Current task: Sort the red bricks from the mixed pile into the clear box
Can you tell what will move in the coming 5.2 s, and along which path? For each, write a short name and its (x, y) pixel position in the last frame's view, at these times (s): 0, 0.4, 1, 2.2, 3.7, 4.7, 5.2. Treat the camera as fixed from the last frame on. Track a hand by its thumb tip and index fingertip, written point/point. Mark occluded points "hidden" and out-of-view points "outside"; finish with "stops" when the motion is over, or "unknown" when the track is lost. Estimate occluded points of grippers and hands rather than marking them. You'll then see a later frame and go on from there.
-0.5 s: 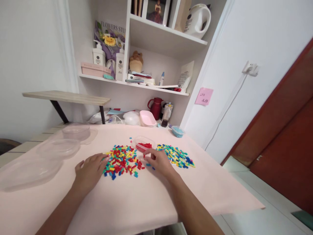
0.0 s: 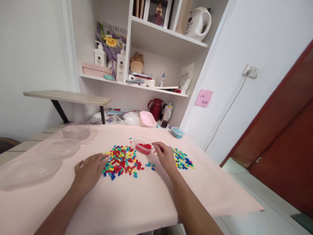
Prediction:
right hand: (155, 146)/(151, 145) (146, 162)/(143, 165) (146, 158)/(144, 160) (143, 165)/(138, 162) (150, 162)/(144, 164) (141, 167)/(140, 164) (145, 167)/(139, 166)

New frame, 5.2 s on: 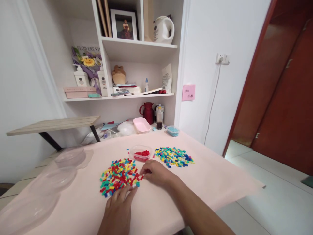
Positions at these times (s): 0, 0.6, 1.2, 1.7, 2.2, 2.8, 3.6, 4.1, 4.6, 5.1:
small red brick: (142, 177) (149, 150) hidden hidden hidden hidden hidden hidden hidden hidden
small red brick: hidden hidden hidden hidden hidden hidden (137, 176) (141, 176) (142, 165) hidden
right hand: (146, 176)/(141, 177) (150, 151)/(147, 150) (143, 173)/(138, 172) (143, 172)/(139, 173) (142, 173)/(136, 173) (144, 162)/(142, 163) (141, 176)/(135, 176) (144, 178)/(142, 177) (144, 169)/(144, 168) (146, 152)/(146, 155)

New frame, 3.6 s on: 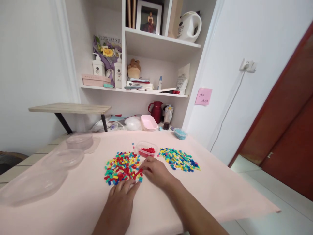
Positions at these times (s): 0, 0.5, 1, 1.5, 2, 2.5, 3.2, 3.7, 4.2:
small red brick: (141, 170) (144, 171) (147, 160) hidden hidden hidden hidden hidden hidden
left hand: (125, 200)/(139, 183) (126, 199)/(140, 183) (124, 200)/(140, 183) (125, 199)/(139, 186) (123, 207)/(138, 193) (138, 208)/(143, 194) (139, 210)/(144, 194) (140, 208)/(143, 192) (140, 208)/(144, 192)
right hand: (145, 171)/(139, 170) (147, 173)/(145, 172) (149, 165)/(149, 164) (153, 148)/(152, 151) (147, 160)/(142, 160) (147, 172)/(142, 174) (146, 162)/(140, 163) (143, 174)/(136, 174) (141, 179)/(136, 170)

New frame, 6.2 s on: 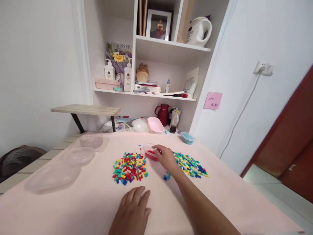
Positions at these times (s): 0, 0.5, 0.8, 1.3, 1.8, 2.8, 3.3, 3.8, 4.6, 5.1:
right hand: (155, 152)/(151, 150) (144, 178)/(138, 176) (151, 171)/(149, 173) (152, 176)/(146, 172) (155, 171)/(147, 171) (148, 174)/(142, 172) (148, 174)/(142, 172) (149, 169)/(144, 170) (149, 171)/(146, 171) (147, 178)/(144, 178)

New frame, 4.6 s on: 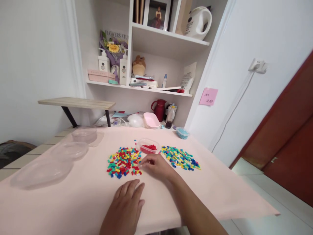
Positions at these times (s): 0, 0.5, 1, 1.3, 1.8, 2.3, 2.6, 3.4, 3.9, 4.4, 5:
small red brick: hidden (140, 170) (158, 145) hidden hidden hidden hidden hidden hidden hidden hidden
left hand: (141, 201)/(145, 187) (140, 201)/(144, 187) (140, 199)/(144, 185) (137, 202)/(143, 187) (97, 161)/(104, 153) (98, 157)/(105, 148) (97, 159)/(104, 153) (105, 158)/(109, 156) stops
right hand: (144, 165)/(141, 165) (142, 172)/(138, 172) (160, 142)/(156, 141) (147, 155)/(144, 159) (143, 160)/(139, 163) (140, 166)/(132, 166) (139, 168)/(133, 172) (149, 163)/(142, 164) (147, 163)/(138, 161) (145, 167)/(140, 165) (150, 165)/(144, 165)

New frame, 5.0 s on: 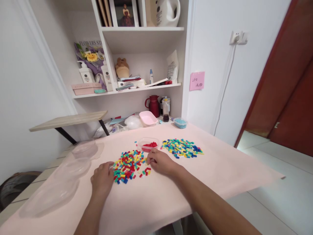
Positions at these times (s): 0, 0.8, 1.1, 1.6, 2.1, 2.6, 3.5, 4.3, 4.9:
small red brick: (149, 168) (149, 167) (153, 139) hidden hidden hidden hidden hidden hidden
small red brick: (146, 173) (146, 173) (146, 173) (146, 173) (146, 173) (146, 173) (146, 174) (152, 143) hidden
right hand: (153, 164)/(148, 165) (152, 170)/(146, 168) (154, 143)/(152, 140) (150, 154)/(147, 157) (149, 170)/(144, 171) (149, 155)/(147, 156) (146, 176)/(146, 173) (153, 145)/(151, 144) (149, 150)/(146, 149)

